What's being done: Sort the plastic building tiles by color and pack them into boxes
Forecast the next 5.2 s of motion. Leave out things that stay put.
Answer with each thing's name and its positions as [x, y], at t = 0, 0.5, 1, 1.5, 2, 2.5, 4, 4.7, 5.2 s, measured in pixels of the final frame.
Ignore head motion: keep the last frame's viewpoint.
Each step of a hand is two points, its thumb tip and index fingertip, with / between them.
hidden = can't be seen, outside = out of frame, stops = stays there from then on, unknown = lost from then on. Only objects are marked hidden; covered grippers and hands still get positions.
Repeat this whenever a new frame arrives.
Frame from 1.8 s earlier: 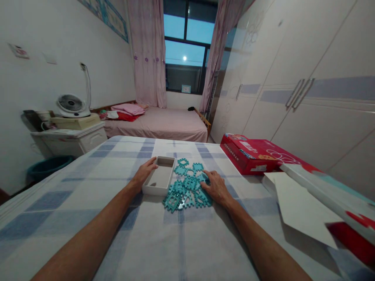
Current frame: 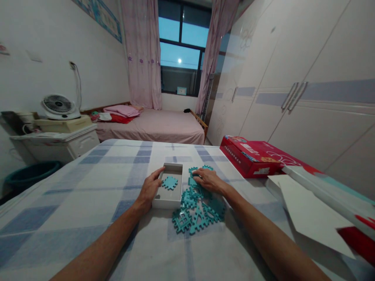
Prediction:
bunch of teal tiles: [197, 178] [202, 191] [203, 183] [177, 176] [170, 188] hidden hidden hidden hidden
bunch of teal tiles: hidden hidden hidden hidden hidden [229, 200] [225, 196] [221, 198] [218, 199]
left hand: [161, 184]/[165, 168] [161, 185]/[165, 169] [161, 185]/[165, 169] [161, 175]/[168, 170] [161, 172]/[167, 169] [176, 188]/[180, 176] [177, 187]/[180, 183] [173, 181]/[177, 179] [167, 173]/[171, 172]
right hand: [194, 178]/[191, 176] [201, 203]/[198, 182] [213, 186]/[207, 179] [177, 181]/[176, 178] [198, 191]/[195, 178] [191, 206]/[185, 188] [211, 179]/[210, 169] [222, 202]/[220, 186] [220, 198]/[219, 188]

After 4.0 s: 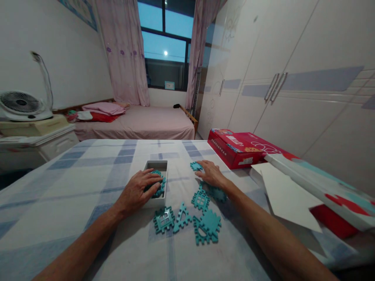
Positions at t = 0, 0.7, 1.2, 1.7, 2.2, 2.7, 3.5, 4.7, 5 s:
bunch of teal tiles: [211, 189] [206, 191] [204, 192] [163, 173] [163, 185] [166, 182] [155, 183] [155, 183] hidden
bunch of teal tiles: [205, 225] [205, 225] [205, 225] [205, 225] [205, 225] [205, 225] [205, 225] [187, 220] [173, 183]
left hand: [160, 185]/[164, 180] [154, 179]/[159, 177] [146, 171]/[153, 170] [143, 170]/[151, 166] [160, 187]/[167, 179] [161, 187]/[165, 171] [148, 173]/[157, 174] [145, 173]/[156, 176] [139, 172]/[151, 169]
right hand: [197, 173]/[197, 163] [207, 195]/[206, 179] [205, 191]/[205, 181] [158, 167]/[163, 159] [196, 199]/[192, 189] [176, 187]/[175, 175] [184, 198]/[180, 181] [192, 220]/[183, 212] [168, 182]/[166, 173]

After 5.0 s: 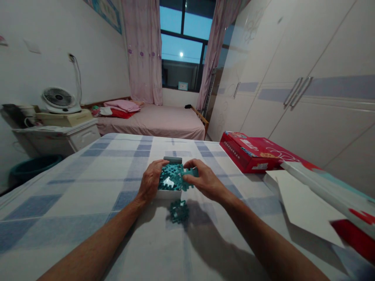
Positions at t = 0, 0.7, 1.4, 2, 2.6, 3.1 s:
bunch of teal tiles: [188, 179] [173, 180] [173, 178] hidden hidden hidden
teal square window tile: [179, 212] [180, 210] [189, 165] [171, 172] hidden hidden
left hand: [160, 165]/[169, 164] [176, 182]/[180, 173] [170, 171]/[172, 164] [157, 165]/[164, 163] [164, 168]/[169, 166] [163, 169]/[166, 172]
right hand: [186, 177]/[183, 169] [180, 224]/[180, 202] [186, 165]/[186, 162] [177, 179]/[175, 169] [175, 177]/[172, 166] [176, 183]/[173, 173]

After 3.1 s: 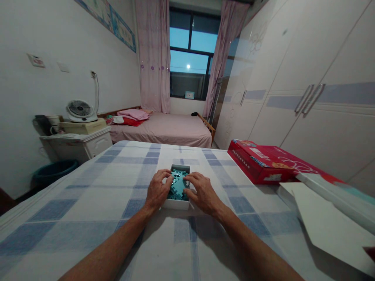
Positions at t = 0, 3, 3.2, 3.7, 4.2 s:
flat white box lid: [334, 225] hidden hidden hidden [256, 203]
left hand: [172, 177]/[174, 180] [170, 172]/[175, 174] [169, 173]/[175, 175] [168, 177]/[171, 177] [170, 182]/[172, 169]

